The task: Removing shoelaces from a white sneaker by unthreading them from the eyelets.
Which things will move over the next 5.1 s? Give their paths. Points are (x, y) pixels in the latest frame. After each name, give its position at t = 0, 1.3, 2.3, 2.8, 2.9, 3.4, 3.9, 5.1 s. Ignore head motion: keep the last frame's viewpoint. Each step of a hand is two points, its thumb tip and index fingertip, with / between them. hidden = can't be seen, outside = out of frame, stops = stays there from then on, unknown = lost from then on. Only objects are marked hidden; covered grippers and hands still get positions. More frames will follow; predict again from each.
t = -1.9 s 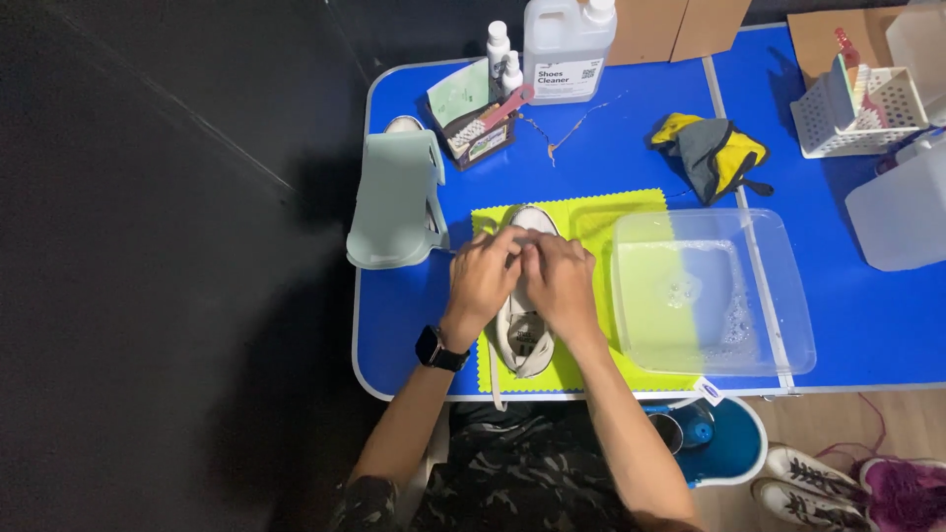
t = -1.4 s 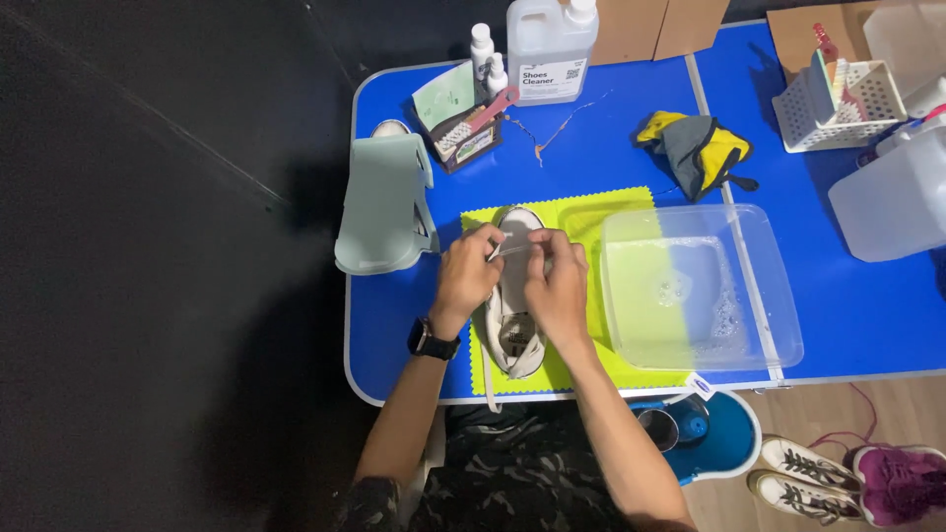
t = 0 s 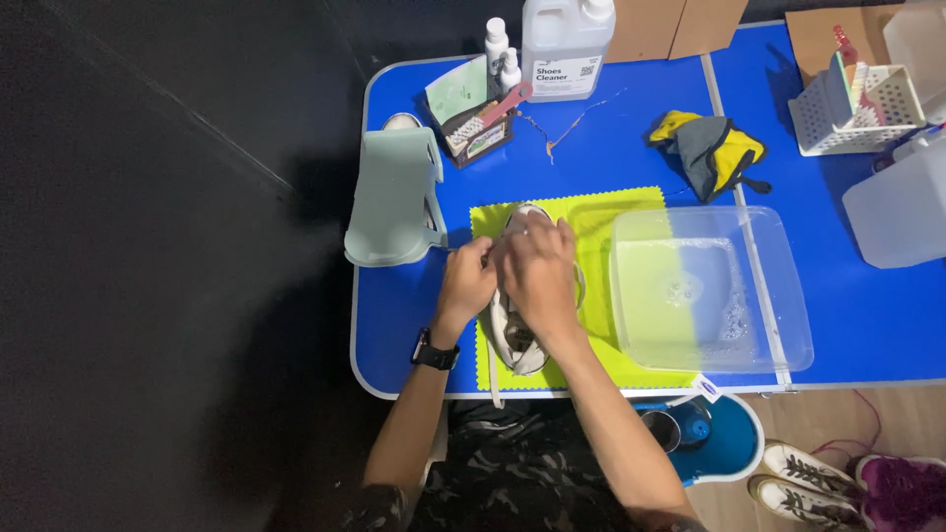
white shoelace: (578, 281) (579, 252) (593, 267) (594, 268) (592, 269) (579, 259) (579, 253) (538, 255)
left hand: (498, 249)/(503, 249) (491, 249)/(500, 244) (492, 251)/(499, 246) (496, 253)/(503, 250) (494, 250)/(501, 247) (494, 253)/(502, 244) (492, 251)/(499, 244) (491, 235)/(493, 208)
right hand: (506, 251)/(506, 241) (529, 235)/(525, 238) (550, 239)/(543, 235) (517, 248)/(516, 228) (507, 262)/(522, 248) (500, 252)/(502, 246) (537, 229)/(528, 231) (560, 279)/(556, 264)

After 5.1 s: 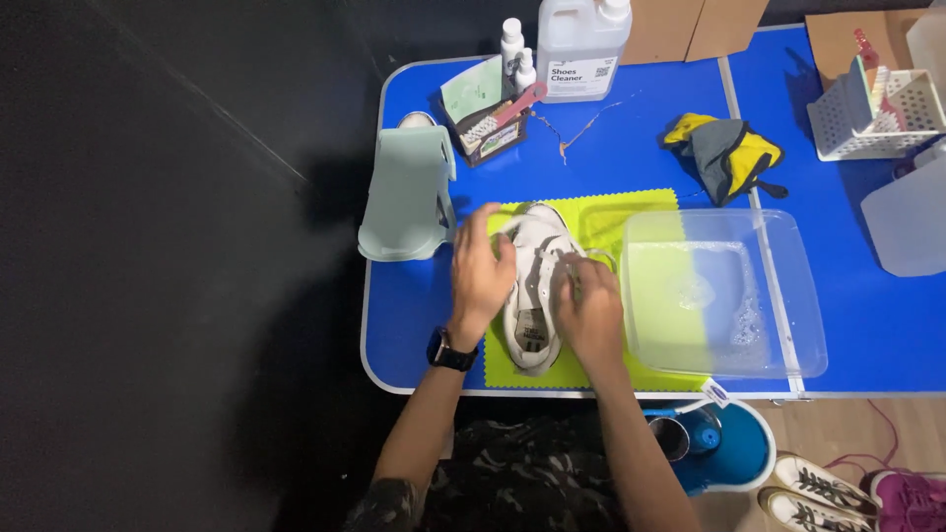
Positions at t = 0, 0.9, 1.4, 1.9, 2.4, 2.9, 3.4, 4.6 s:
white shoelace: (547, 254) (524, 275) (515, 302) (517, 308) (516, 305) (516, 295) (519, 301) (525, 301)
left hand: (500, 233)/(503, 207) (537, 239)/(527, 241) (487, 279)/(536, 267) (552, 255)/(547, 251) (541, 251)/(544, 252) (525, 240)/(525, 239) (549, 253)/(552, 252) (558, 252)/(558, 254)
right hand: (569, 279)/(565, 264) (522, 412)/(506, 368) (567, 282)/(567, 278) (558, 261)/(559, 258) (540, 268)/(554, 259) (559, 293)/(562, 282) (551, 299)/(566, 293) (564, 300)/(572, 292)

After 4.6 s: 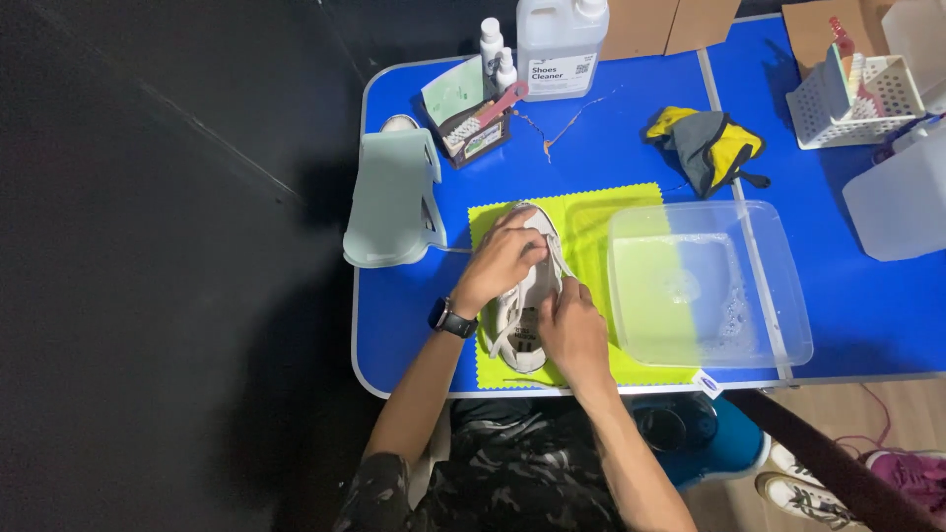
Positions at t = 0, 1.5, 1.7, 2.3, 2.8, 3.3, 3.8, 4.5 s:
white shoelace: (514, 300) (513, 275) (507, 297) (505, 303) (502, 300) (502, 304) (480, 228) (480, 221)
left hand: (545, 250)/(545, 252) (517, 235)/(518, 196) (542, 254)/(543, 247) (529, 237)/(530, 208) (517, 208)/(509, 206) (546, 253)/(545, 252) (537, 250)/(528, 254) (534, 240)/(530, 244)
right hand: (553, 298)/(560, 290) (554, 299)/(560, 292) (555, 298)/(560, 291) (554, 299)/(562, 290) (555, 299)/(562, 291) (553, 298)/(561, 279) (513, 338)/(506, 331) (485, 370)/(467, 366)

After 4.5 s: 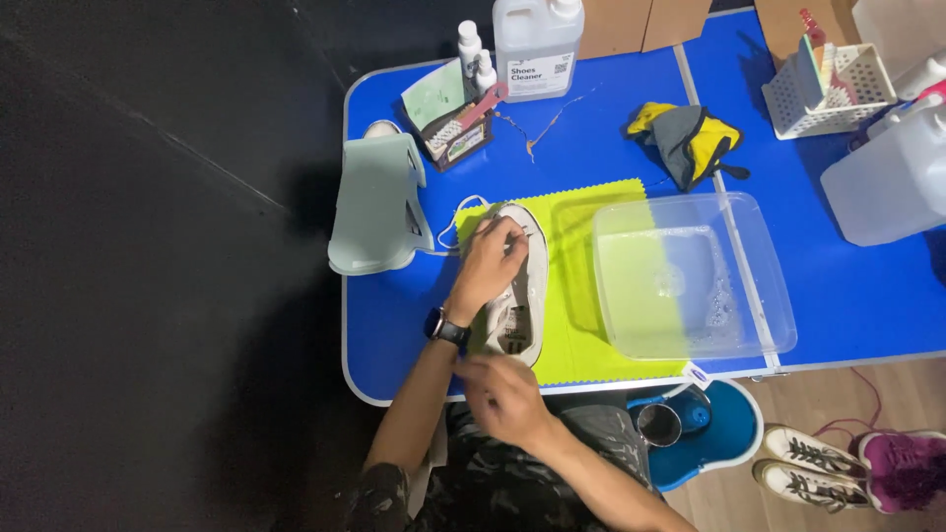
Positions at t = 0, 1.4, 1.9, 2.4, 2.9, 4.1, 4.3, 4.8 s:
white shoelace: (467, 225) (473, 246) (473, 246) (473, 246) (473, 246) (495, 282) (489, 287) (525, 336)
left hand: (523, 241)/(519, 245) (557, 406)/(567, 363) (546, 402)/(553, 389) (533, 414)/(537, 446) (574, 423)/(570, 439) (481, 219)/(481, 225) (498, 241)/(497, 248) (504, 345)/(514, 331)
right hand: (477, 373)/(459, 370) (577, 400)/(539, 353) (535, 379)/(511, 378) (535, 399)/(519, 404) (602, 404)/(559, 414) (527, 325)/(533, 304) (513, 322)/(526, 301) (494, 349)/(547, 254)

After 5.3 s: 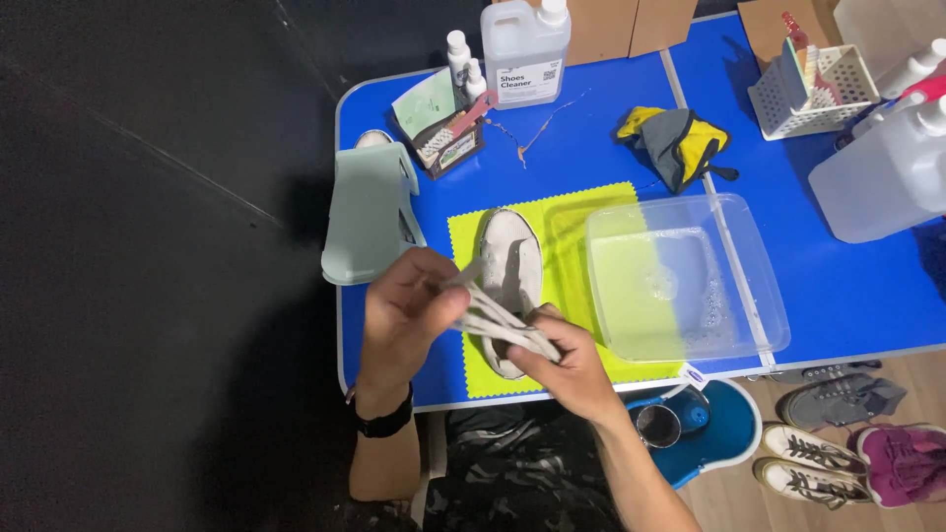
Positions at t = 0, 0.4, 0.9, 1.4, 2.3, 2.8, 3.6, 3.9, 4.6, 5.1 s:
white shoelace: (497, 319) (555, 303) (540, 307) (524, 323) (544, 314) (560, 322) (549, 316) (525, 321) (521, 328) (524, 340)
left hand: (458, 290)/(458, 277) (527, 329)/(528, 308) (549, 336)/(558, 333) (540, 344)/(540, 282) (532, 329)/(542, 292) (543, 332)/(550, 306) (558, 343)/(536, 318) (548, 334)/(538, 289) (506, 324)/(507, 307) (515, 342)/(513, 325)
right hand: (509, 353)/(520, 354) (585, 297)/(564, 310) (558, 283)/(552, 301) (546, 299)/(521, 321) (568, 283)/(536, 288) (578, 293)/(539, 295) (575, 298)/(539, 315) (547, 312)/(516, 302) (514, 345)/(519, 300) (535, 338)/(521, 321)

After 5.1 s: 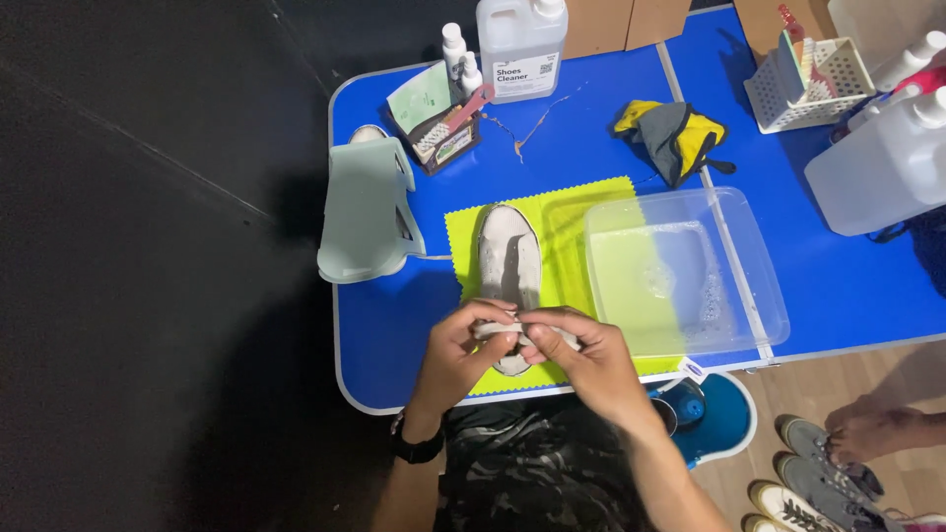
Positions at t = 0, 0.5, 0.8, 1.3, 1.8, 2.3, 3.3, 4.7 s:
white shoelace: (523, 332) (639, 149) (637, 170) stops
left hand: (514, 335)/(512, 318) (450, 342)/(450, 329) (439, 346)/(440, 330) (426, 328)/(428, 314) (472, 345)/(472, 328) (515, 319)/(505, 293) (520, 297)/(512, 296) (503, 225)/(498, 221)
right hand: (534, 331)/(520, 314) (645, 143)/(644, 141) (658, 144)/(673, 121) (654, 230)/(649, 212) (510, 374)/(510, 342) (515, 373)/(520, 339) (529, 314)/(539, 298) (513, 282)/(537, 255)

